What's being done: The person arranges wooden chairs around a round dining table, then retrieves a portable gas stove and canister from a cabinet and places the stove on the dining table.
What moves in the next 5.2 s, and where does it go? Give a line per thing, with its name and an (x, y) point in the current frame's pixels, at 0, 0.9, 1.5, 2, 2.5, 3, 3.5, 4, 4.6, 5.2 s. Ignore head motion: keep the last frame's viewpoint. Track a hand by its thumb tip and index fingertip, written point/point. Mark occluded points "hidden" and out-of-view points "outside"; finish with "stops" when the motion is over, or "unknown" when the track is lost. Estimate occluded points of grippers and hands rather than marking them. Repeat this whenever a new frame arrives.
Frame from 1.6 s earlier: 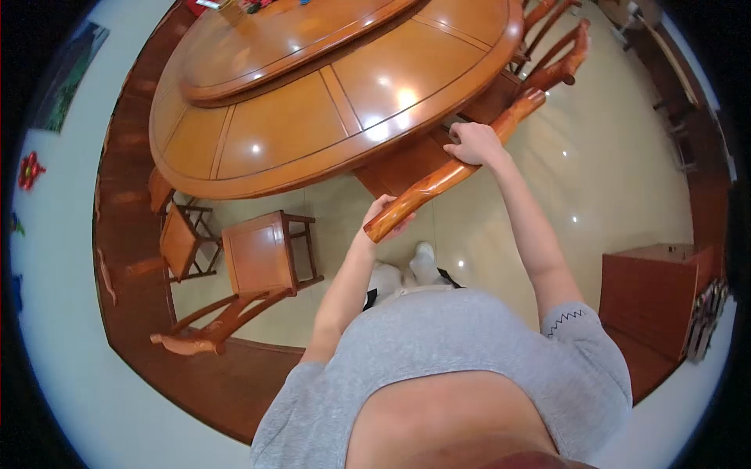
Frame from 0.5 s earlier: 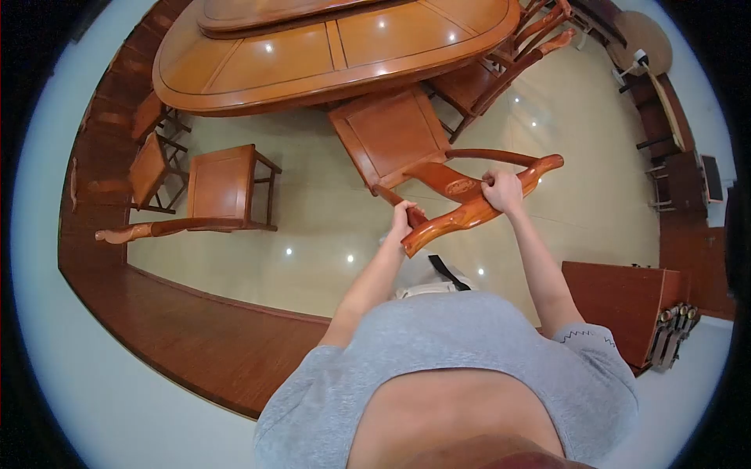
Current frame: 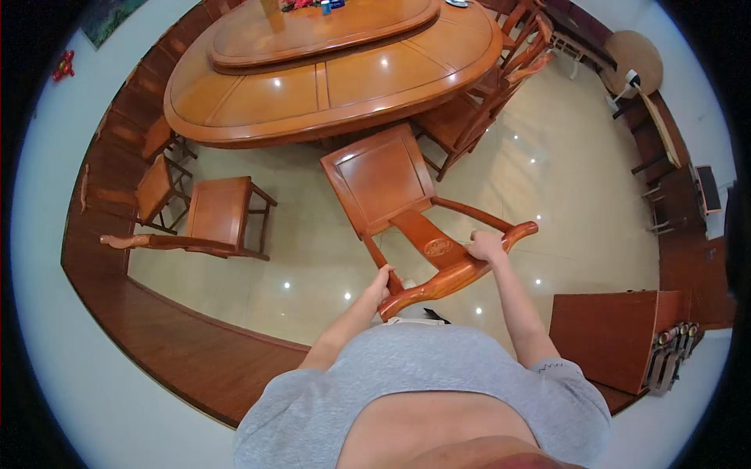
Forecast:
wooden chair with carved backrest: (397, 205) (397, 222) (398, 218) (398, 227) (396, 225) (395, 221) (399, 227) (398, 233) (392, 219) (397, 230)
left hand: (392, 264)/(395, 272) (382, 277)/(383, 284) (385, 264)/(383, 272) (384, 270)/(387, 275) (389, 271)/(393, 274) (380, 270)/(384, 274) (380, 273)/(385, 279) (389, 268)/(398, 274) (380, 274)/(385, 281) (508, 250)/(504, 253)
right hand: (465, 246)/(474, 243) (480, 253)/(492, 259) (476, 242)/(486, 248) (473, 249)/(483, 254) (473, 251)/(483, 254) (474, 253)/(484, 255) (477, 254)/(487, 256) (479, 246)/(487, 247) (498, 256)/(500, 252) (563, 262)/(563, 260)

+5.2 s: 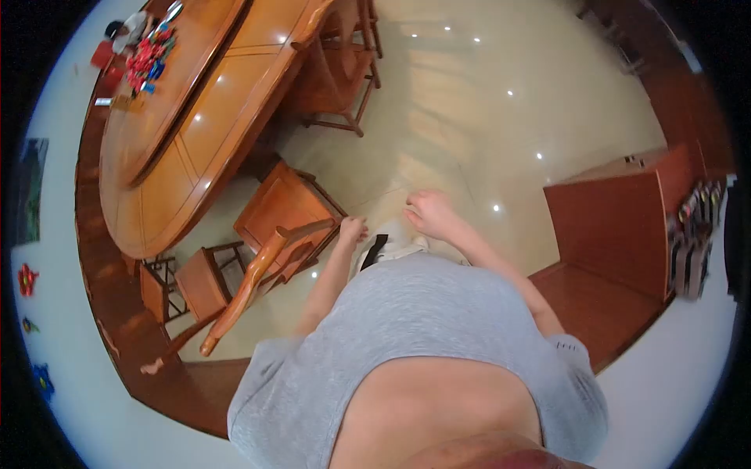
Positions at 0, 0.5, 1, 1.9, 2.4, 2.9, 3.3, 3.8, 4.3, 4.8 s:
wooden chair with carved backrest: (332, 73) (332, 73) (346, 69) (385, 73) (418, 76) (433, 77) (445, 81) (443, 70) (459, 62) (464, 53)
left hand: (363, 216)/(362, 220) (293, 41)/(275, 48) (313, 24)/(316, 41) (451, 65)/(436, 83) (497, 82)/(480, 100) (498, 75)/(490, 99) (496, 76)/(485, 97) (491, 79)/(484, 93) (480, 72)/(470, 85) (477, 69)/(471, 82)
right hand: (405, 215)/(411, 208) (439, 135)/(442, 131) (404, 28)/(395, 19) (483, 14)/(477, 11) (531, 25)/(524, 21) (534, 19)/(525, 18) (529, 24)/(518, 22) (521, 19)/(512, 15) (525, 17)/(514, 12) (524, 14)/(513, 7)

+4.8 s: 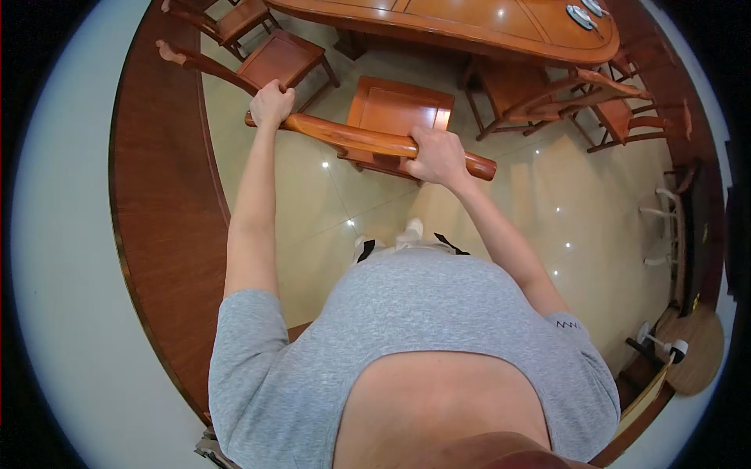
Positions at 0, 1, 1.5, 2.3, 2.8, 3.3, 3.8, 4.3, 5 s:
wooden chair with carved backrest: (522, 94) (522, 94) (522, 94) (522, 94) (522, 94) (522, 94) (522, 94) (524, 99) (528, 115)
left hand: (289, 90)/(282, 91) (282, 83)/(279, 87) (302, 83)/(298, 86) (412, 106)/(396, 103) (401, 103)/(384, 100) (393, 100)/(379, 101) (555, 65)/(543, 71) (575, 59)/(566, 60) (591, 125)/(586, 123)
right hand: (413, 159)/(421, 145) (415, 156)/(420, 141) (408, 157)/(420, 138) (509, 239)/(512, 227) (545, 238)/(542, 234) (610, 130)/(614, 122) (616, 96)/(621, 78) (617, 94)/(617, 77) (640, 143)/(637, 131)

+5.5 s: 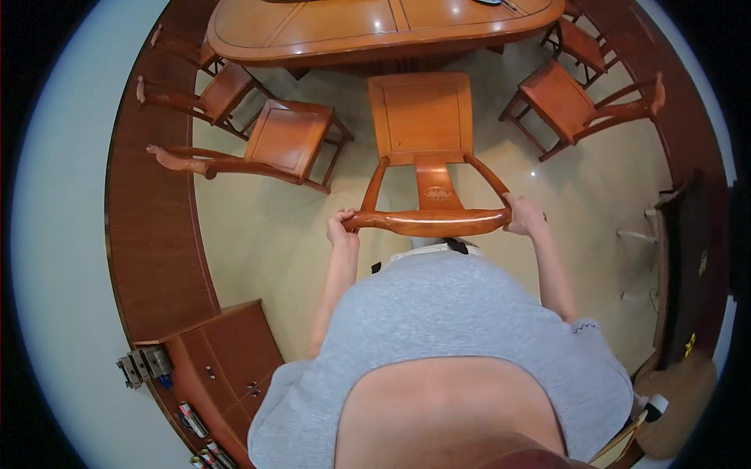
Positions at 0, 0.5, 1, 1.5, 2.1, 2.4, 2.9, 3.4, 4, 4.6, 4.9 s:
wooden chair with carved backrest: (425, 143) (426, 196) (422, 194) (417, 175) (417, 179) (415, 179) (414, 177) (409, 186) (407, 196) (368, 179) (368, 179)
left hand: (348, 213)/(341, 208) (324, 273)/(323, 270) (317, 265)/(317, 264) (302, 202)/(301, 208) (296, 205)/(299, 212) (293, 204)/(299, 213) (291, 203)/(297, 210) (387, 298)/(388, 306) (372, 397)/(377, 396) (303, 394)/(308, 394) (249, 397)/(251, 397)
right hand: (508, 228)/(508, 198) (506, 294)/(505, 269) (516, 280)/(513, 262) (517, 215)/(512, 200) (509, 226)/(505, 201) (507, 234)/(503, 206) (509, 231)/(488, 187) (470, 234)/(455, 186) (331, 236)/(343, 191) (225, 225)/(239, 205) (193, 302)/(192, 289)

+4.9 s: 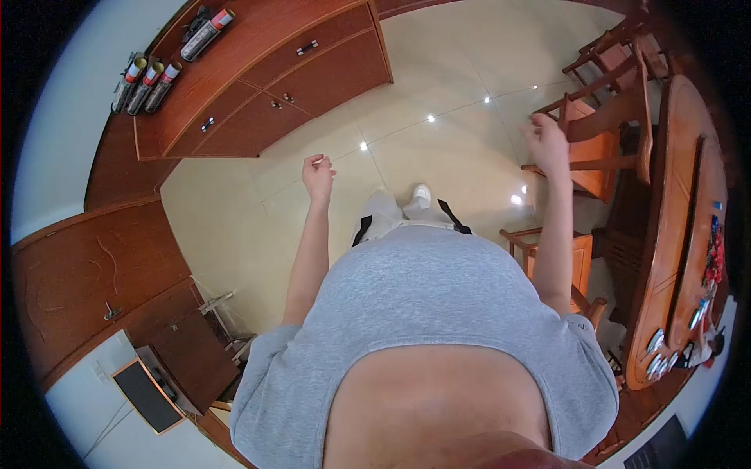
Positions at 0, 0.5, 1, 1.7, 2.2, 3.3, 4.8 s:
black portable gas stove with canister: (204, 32) (204, 32) (204, 32) (204, 32) (204, 32) (205, 26) (219, 25)
left hand: (327, 158)/(324, 158) (308, 74)/(308, 73) unknown
right hand: (524, 125)/(533, 118) (423, 109)/(432, 102) (414, 61)/(418, 55) (330, 22)/(336, 18) (268, 15)/(275, 12) (199, 22)/(220, 14) (199, 33)/(215, 33)

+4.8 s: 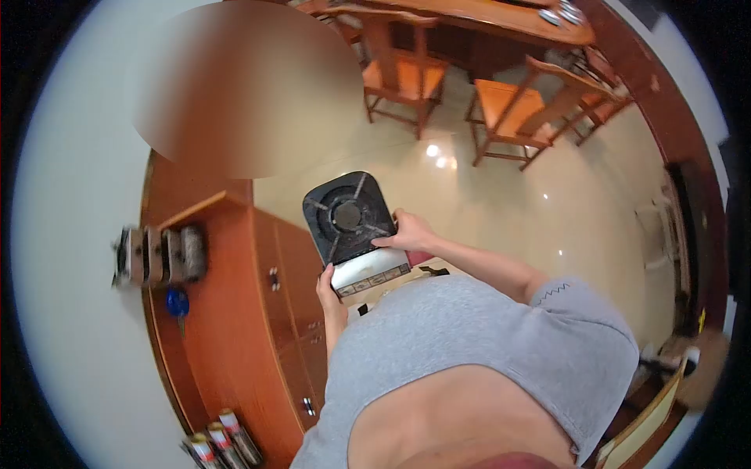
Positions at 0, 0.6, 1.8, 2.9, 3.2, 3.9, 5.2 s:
black portable gas stove with canister: (356, 231) (363, 218) (374, 226) (382, 214) (409, 163) (439, 86) (430, 88)
left hand: (327, 267)/(332, 263) (315, 222)/(318, 227) (336, 229)/(333, 220) (360, 233)/(352, 232) (384, 172)/(375, 175) (420, 84)/(417, 88) (328, 170)/(318, 164)
right hand: (374, 245)/(394, 224) (373, 241)/(399, 244) (381, 238)/(396, 230) (391, 223)/(390, 221) (415, 175)/(411, 179) (440, 92)/(441, 101) (400, 225)/(401, 224)

